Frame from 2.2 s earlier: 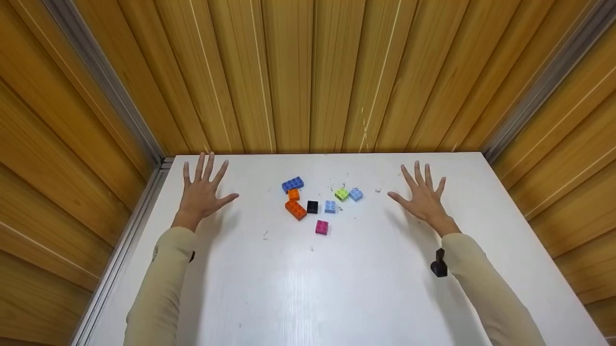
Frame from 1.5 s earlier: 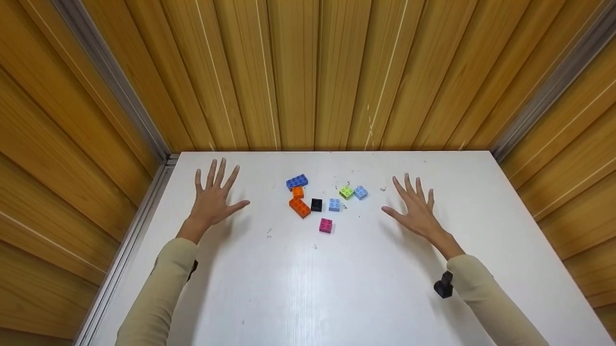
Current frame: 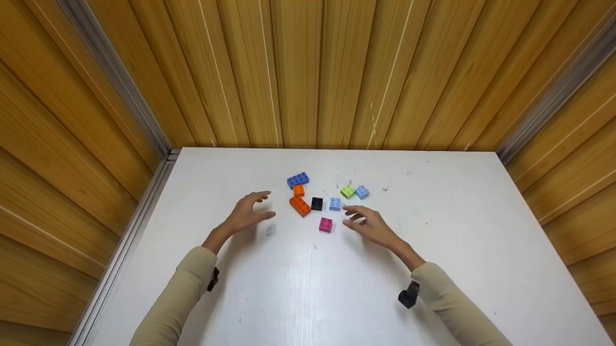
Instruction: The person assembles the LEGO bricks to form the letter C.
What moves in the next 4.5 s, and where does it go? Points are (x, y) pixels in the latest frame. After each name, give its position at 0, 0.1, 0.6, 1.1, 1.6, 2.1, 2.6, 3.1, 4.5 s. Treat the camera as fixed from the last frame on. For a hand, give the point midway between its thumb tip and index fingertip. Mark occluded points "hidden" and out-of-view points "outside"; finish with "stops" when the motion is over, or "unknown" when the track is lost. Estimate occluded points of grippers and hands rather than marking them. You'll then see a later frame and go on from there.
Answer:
long orange LEGO brick: (299, 206) (299, 206) (299, 206) (303, 209) (305, 214) (307, 217) (318, 235) (322, 246) (324, 246)
left hand: (277, 206) (282, 208) (295, 206) (301, 209) (303, 217) (304, 220) (316, 238) (321, 249) (322, 248)
right hand: (349, 219) (344, 220) (323, 220) (317, 218) (318, 219) (319, 221) (331, 238) (334, 250) (328, 227)

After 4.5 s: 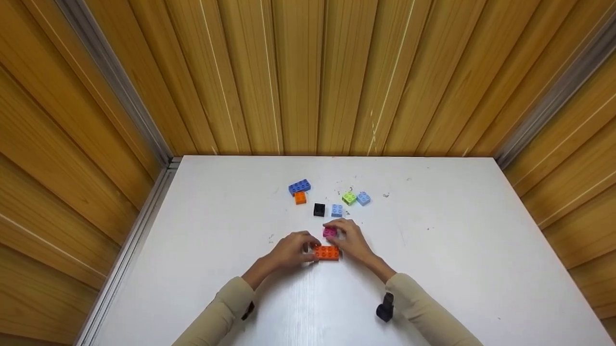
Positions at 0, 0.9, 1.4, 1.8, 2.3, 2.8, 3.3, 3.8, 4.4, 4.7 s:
pink LEGO brick: (329, 232) (347, 241) (349, 244) (346, 244) (340, 246) stops
left hand: (325, 255) (324, 255) (325, 255) (327, 254) (327, 253) (326, 253) (326, 254) (326, 253) (326, 253) (319, 227)
right hand: (330, 234) (351, 245) (353, 248) (350, 248) (344, 251) (344, 250) (342, 251) stops

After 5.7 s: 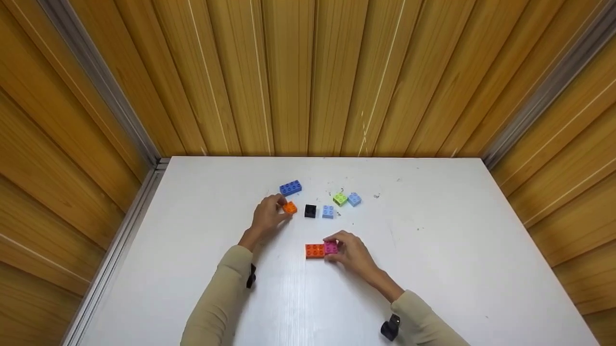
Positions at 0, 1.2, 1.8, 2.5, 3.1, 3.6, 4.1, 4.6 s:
small orange LEGO brick: (290, 208) (295, 232) (302, 242) stops
left hand: (293, 213) (303, 235) (307, 246) (311, 250) (312, 251) (310, 252) (310, 252) (305, 215)

